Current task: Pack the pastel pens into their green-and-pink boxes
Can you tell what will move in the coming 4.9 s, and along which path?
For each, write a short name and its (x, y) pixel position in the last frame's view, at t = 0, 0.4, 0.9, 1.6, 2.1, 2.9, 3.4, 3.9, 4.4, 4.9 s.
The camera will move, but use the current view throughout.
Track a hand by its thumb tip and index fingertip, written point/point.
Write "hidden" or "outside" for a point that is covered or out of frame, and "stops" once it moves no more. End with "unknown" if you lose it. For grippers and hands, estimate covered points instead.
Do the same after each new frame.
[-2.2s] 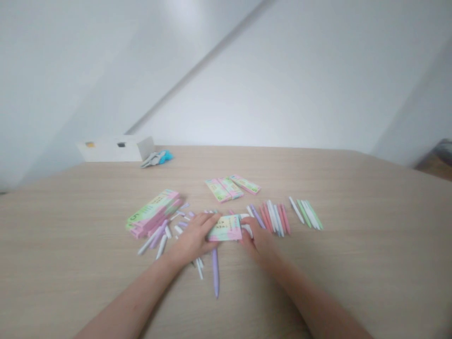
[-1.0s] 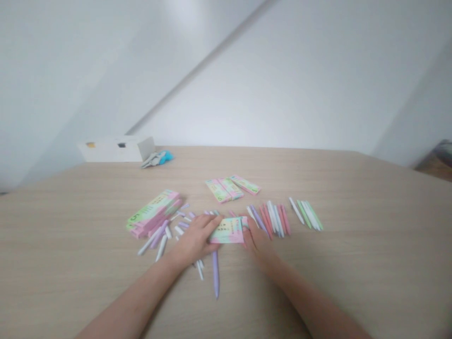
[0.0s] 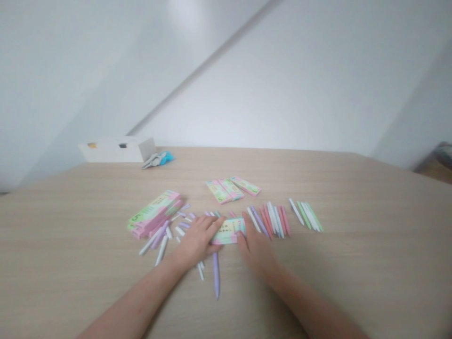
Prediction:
green-and-pink pen box: (221, 232) (219, 225) (218, 225) (219, 226) (203, 212) (191, 210) (184, 214) (183, 214) (173, 226) (173, 226)
green-and-pink pen box: (219, 192) (219, 192) (219, 192) (219, 192) (219, 192) (219, 192) (216, 189) (216, 192) (222, 208) (222, 219)
left hand: (218, 242)/(225, 219) (216, 236)/(218, 214) (215, 236)/(218, 213) (216, 237)/(219, 214) (207, 222)/(200, 206) (198, 218)/(190, 206) (188, 221)/(183, 214) (191, 223)/(183, 216) (202, 212)/(200, 196) (207, 211)/(204, 202)
right hand: (240, 232)/(243, 211) (239, 235)/(238, 212) (236, 238)/(235, 214) (236, 238)/(237, 212) (243, 229)/(241, 219) (221, 199)/(220, 195) (218, 197)/(223, 194) (219, 201)/(223, 194) (230, 224)/(236, 205) (232, 241)/(237, 215)

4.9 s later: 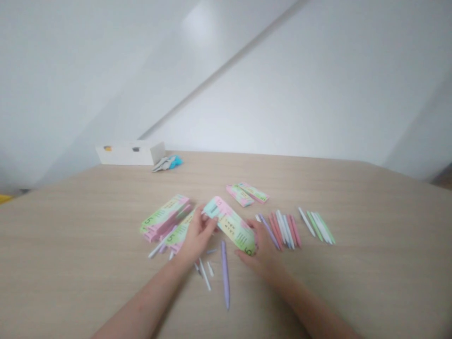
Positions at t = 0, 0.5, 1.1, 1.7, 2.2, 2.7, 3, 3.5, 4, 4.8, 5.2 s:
green-and-pink pen box: (232, 226) (226, 223) (222, 227) (229, 239) (230, 235) (232, 229) (219, 217) (218, 213) (219, 212) (229, 231) (230, 234)
pink pen: hidden hidden (253, 232) (253, 232) (253, 232) (253, 232) (253, 232) (251, 231) (251, 230) (287, 226) (281, 228)
left hand: (218, 217)/(214, 208) (208, 213)/(204, 205) (225, 226)/(219, 214) (229, 236)/(236, 226) (230, 231)/(226, 209) (236, 243)/(232, 214) (223, 227)/(215, 208) (222, 225)/(214, 206) (220, 225)/(213, 204) (223, 244)/(231, 218) (223, 247)/(234, 221)
right hand: (241, 250)/(247, 223) (249, 239)/(248, 245) (245, 255)/(239, 240) (239, 250)/(236, 254) (235, 257)/(237, 253) (235, 257)/(231, 247) (258, 234)/(254, 232) (249, 242)/(249, 242) (256, 238)/(256, 242) (269, 229)/(271, 221) (266, 230)/(262, 225)

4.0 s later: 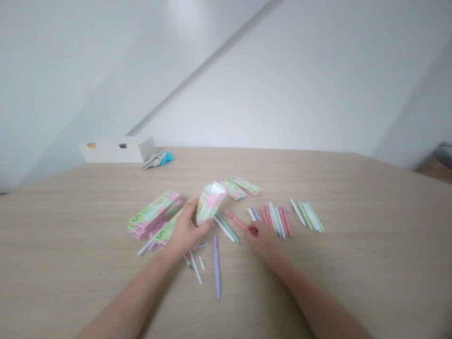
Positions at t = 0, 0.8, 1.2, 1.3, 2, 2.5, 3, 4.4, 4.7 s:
green-and-pink pen box: (209, 206) (220, 224) (221, 227) (221, 227) (221, 226) (221, 226) (221, 225) (218, 218) (213, 215)
pink pen: (239, 222) (270, 215) (266, 217) (263, 218) (254, 220) (244, 225) hidden hidden hidden
left hand: (211, 219)/(203, 199) (214, 238)/(222, 212) (214, 241)/(224, 215) (214, 240)/(224, 215) (215, 240)/(223, 215) (214, 238)/(223, 214) (215, 239)/(223, 214) (215, 233)/(216, 207) (213, 228)/(213, 204)
right hand: (248, 230)/(248, 234) (258, 220)/(261, 212) (256, 221)/(253, 217) (255, 221)/(258, 212) (262, 217)/(258, 217) (254, 220)/(247, 216) (247, 226)/(242, 222) (247, 230)/(245, 231) (252, 229)/(250, 230)

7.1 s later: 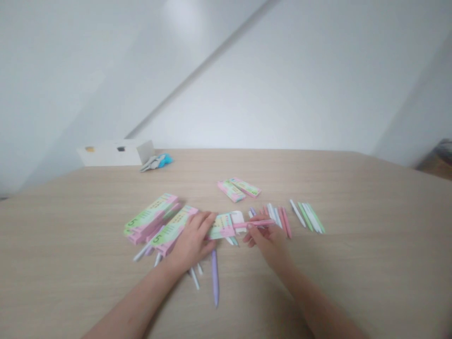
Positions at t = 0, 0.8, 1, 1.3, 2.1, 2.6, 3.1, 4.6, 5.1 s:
pink pen: (251, 224) (240, 223) (238, 225) (237, 228) hidden hidden hidden hidden hidden
pink pen: (265, 219) (265, 219) (265, 219) (265, 219) (265, 219) (265, 219) (264, 222) (265, 219) (253, 223)
right hand: (247, 223)/(249, 222) (256, 221)/(250, 213) (252, 222)/(248, 215) (247, 226)/(244, 225) (242, 233)/(238, 234) (269, 213)/(266, 214) (264, 222)/(263, 228) (270, 214)/(269, 210) (252, 224)/(253, 219)

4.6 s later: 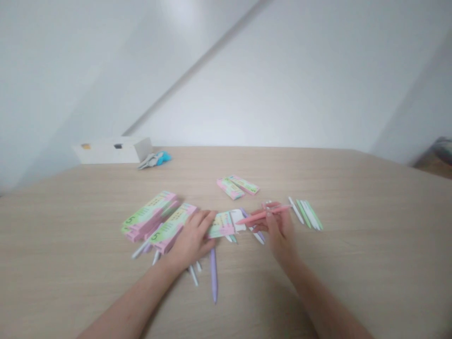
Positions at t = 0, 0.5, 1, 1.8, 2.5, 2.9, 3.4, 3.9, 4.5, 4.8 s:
pink pen: (263, 216) (250, 220) (239, 222) hidden hidden hidden hidden hidden hidden hidden
pink pen: (266, 214) (266, 214) (266, 214) (266, 214) (267, 215) (267, 215) (259, 220) (269, 204) (271, 221) (272, 225)
right hand: (268, 212)/(267, 207) (251, 222)/(251, 216) (253, 218)/(247, 214) (241, 225)/(241, 222) (263, 210)/(261, 211) (268, 220)/(268, 220) (261, 220)/(266, 227) (261, 211)/(268, 204) (262, 224)/(256, 218) (260, 230)/(251, 223)

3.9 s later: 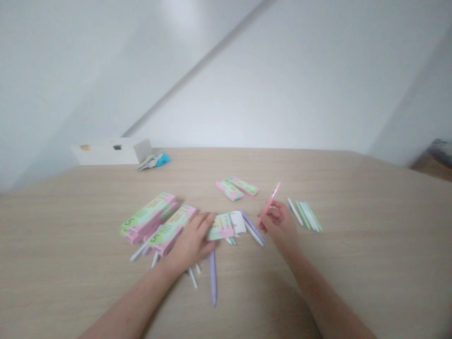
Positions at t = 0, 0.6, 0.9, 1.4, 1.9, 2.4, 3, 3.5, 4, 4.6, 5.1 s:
pink pen: (268, 206) (269, 223) (270, 229) (265, 226) (257, 223) (245, 222) (239, 224) hidden hidden hidden hidden
right hand: (260, 212)/(267, 206) (262, 226)/(255, 220) (259, 232)/(251, 225) (257, 231)/(252, 223) (255, 226)/(259, 214) (252, 225)/(254, 220) (247, 225)/(246, 221) (243, 229)/(239, 228) (268, 211)/(264, 209) (282, 212)/(285, 222) (275, 214)/(282, 225)

